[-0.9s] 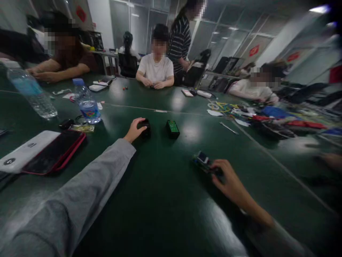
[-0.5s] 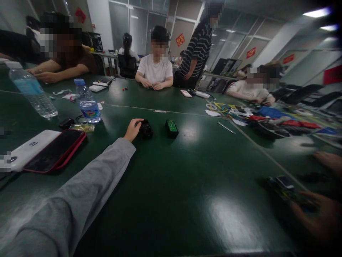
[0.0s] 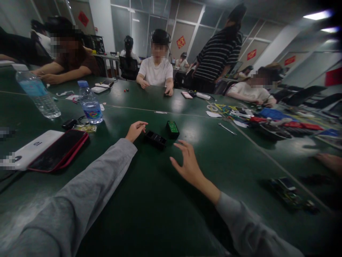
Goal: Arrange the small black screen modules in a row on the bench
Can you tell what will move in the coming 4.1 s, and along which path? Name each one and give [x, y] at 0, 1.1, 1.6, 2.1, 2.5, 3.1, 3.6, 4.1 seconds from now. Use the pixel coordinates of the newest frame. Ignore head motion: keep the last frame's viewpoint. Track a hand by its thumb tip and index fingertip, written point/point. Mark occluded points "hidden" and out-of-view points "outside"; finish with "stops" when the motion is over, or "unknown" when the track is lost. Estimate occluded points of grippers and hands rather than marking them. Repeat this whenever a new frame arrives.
black module casing: [156, 139] hidden hidden hidden [166, 161] [156, 128] stops
circuit board with small screen: [286, 192] [286, 192] [286, 192] [206, 169] [164, 157] [156, 126] stops
left hand: [145, 125]/[147, 124] [145, 125]/[147, 124] [145, 126]/[147, 124] [146, 126]/[148, 124] [146, 126]/[148, 124] [155, 133]/[155, 126] stops

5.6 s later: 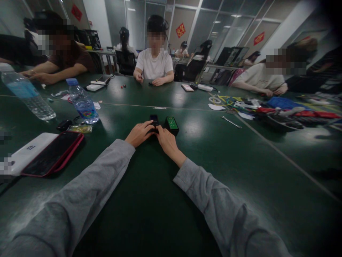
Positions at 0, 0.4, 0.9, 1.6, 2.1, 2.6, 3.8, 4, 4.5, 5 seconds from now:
black module casing: [154, 124] [154, 123] [154, 123] [154, 123] [154, 123] [153, 122] [151, 122] [151, 122] [152, 114] [141, 121]
black module casing: [172, 128] [172, 128] [172, 128] [169, 126] [161, 125] [161, 125] [166, 125] stops
circuit board with small screen: [172, 123] [172, 123] [172, 123] [171, 122] [162, 121] [162, 121] [167, 121] stops
left hand: [153, 133]/[154, 129] [152, 133]/[154, 129] [152, 133]/[154, 129] [151, 132]/[152, 129] [151, 133]/[153, 129] [152, 133]/[152, 129] [155, 134]/[157, 123] [157, 133]/[157, 124] [154, 127]/[154, 116] [145, 129]/[146, 121]
right hand: [156, 132]/[156, 129] [156, 132]/[156, 129] [156, 133]/[155, 127] [168, 130]/[171, 122] [160, 134]/[162, 122] [159, 134]/[161, 122] [164, 132]/[167, 122] stops

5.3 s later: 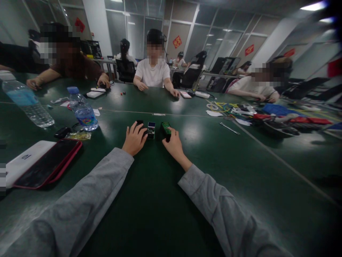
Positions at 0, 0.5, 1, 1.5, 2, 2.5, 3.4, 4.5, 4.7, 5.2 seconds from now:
black module casing: [166, 131] [168, 130] [164, 131] [165, 132] [166, 130] [163, 130] [178, 130] stops
left hand: [147, 136]/[147, 130] [149, 139]/[151, 133] [149, 140]/[152, 133] [150, 141]/[154, 132] [149, 141]/[156, 133] [149, 140]/[155, 133] [146, 134]/[147, 126] [144, 132]/[144, 129] [146, 134]/[146, 129] [150, 141]/[156, 135]
right hand: [166, 139]/[169, 128] [170, 138]/[172, 126] [165, 138]/[166, 127] [164, 136]/[168, 127] [169, 137]/[167, 126] [165, 137]/[167, 126] [177, 134]/[181, 126] [166, 138]/[165, 132] stops

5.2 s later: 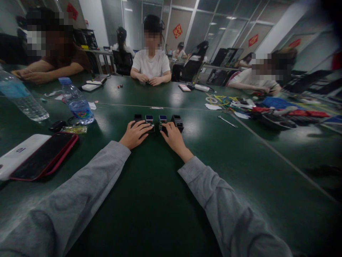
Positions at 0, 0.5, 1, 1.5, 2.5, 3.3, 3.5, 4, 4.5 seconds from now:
black module casing: [177, 123] [177, 123] [172, 123] [173, 124] [174, 124] [174, 123] [191, 125] [227, 149] [300, 198]
left hand: [147, 134]/[153, 128] [147, 134]/[152, 128] [135, 122]/[138, 118] [134, 122]/[137, 120] [130, 120]/[131, 118] stops
right hand: [162, 131]/[162, 125] [166, 127]/[165, 121] [173, 128]/[175, 121] [172, 129]/[175, 121] [179, 123]/[182, 122] [174, 125]/[180, 120] [191, 128]/[197, 122] unknown

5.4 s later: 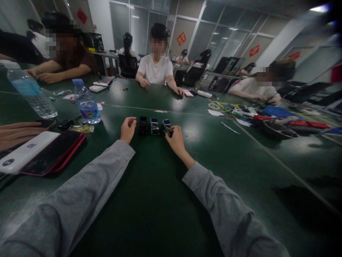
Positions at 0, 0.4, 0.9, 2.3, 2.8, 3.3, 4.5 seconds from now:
black module casing: [302, 205] [302, 205] [302, 205] [302, 205] hidden hidden [174, 131]
circuit board with small screen: [168, 127] [167, 128] [168, 128] hidden hidden hidden [175, 126]
left hand: [135, 121]/[136, 119] [135, 122]/[135, 119] [135, 122]/[136, 119] [135, 122]/[136, 119] [135, 122]/[136, 119] [135, 122]/[136, 120] [144, 126]/[145, 123]

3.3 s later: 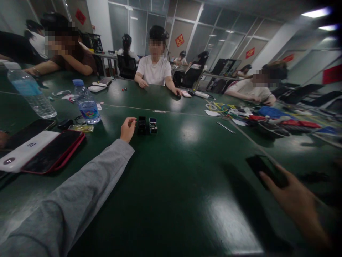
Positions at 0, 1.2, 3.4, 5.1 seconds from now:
circuit board with small screen: [153, 126] [153, 126] hidden [278, 190]
left hand: [134, 122]/[135, 119] [143, 126]/[144, 123] [139, 127]/[142, 119] [138, 130]/[141, 121]

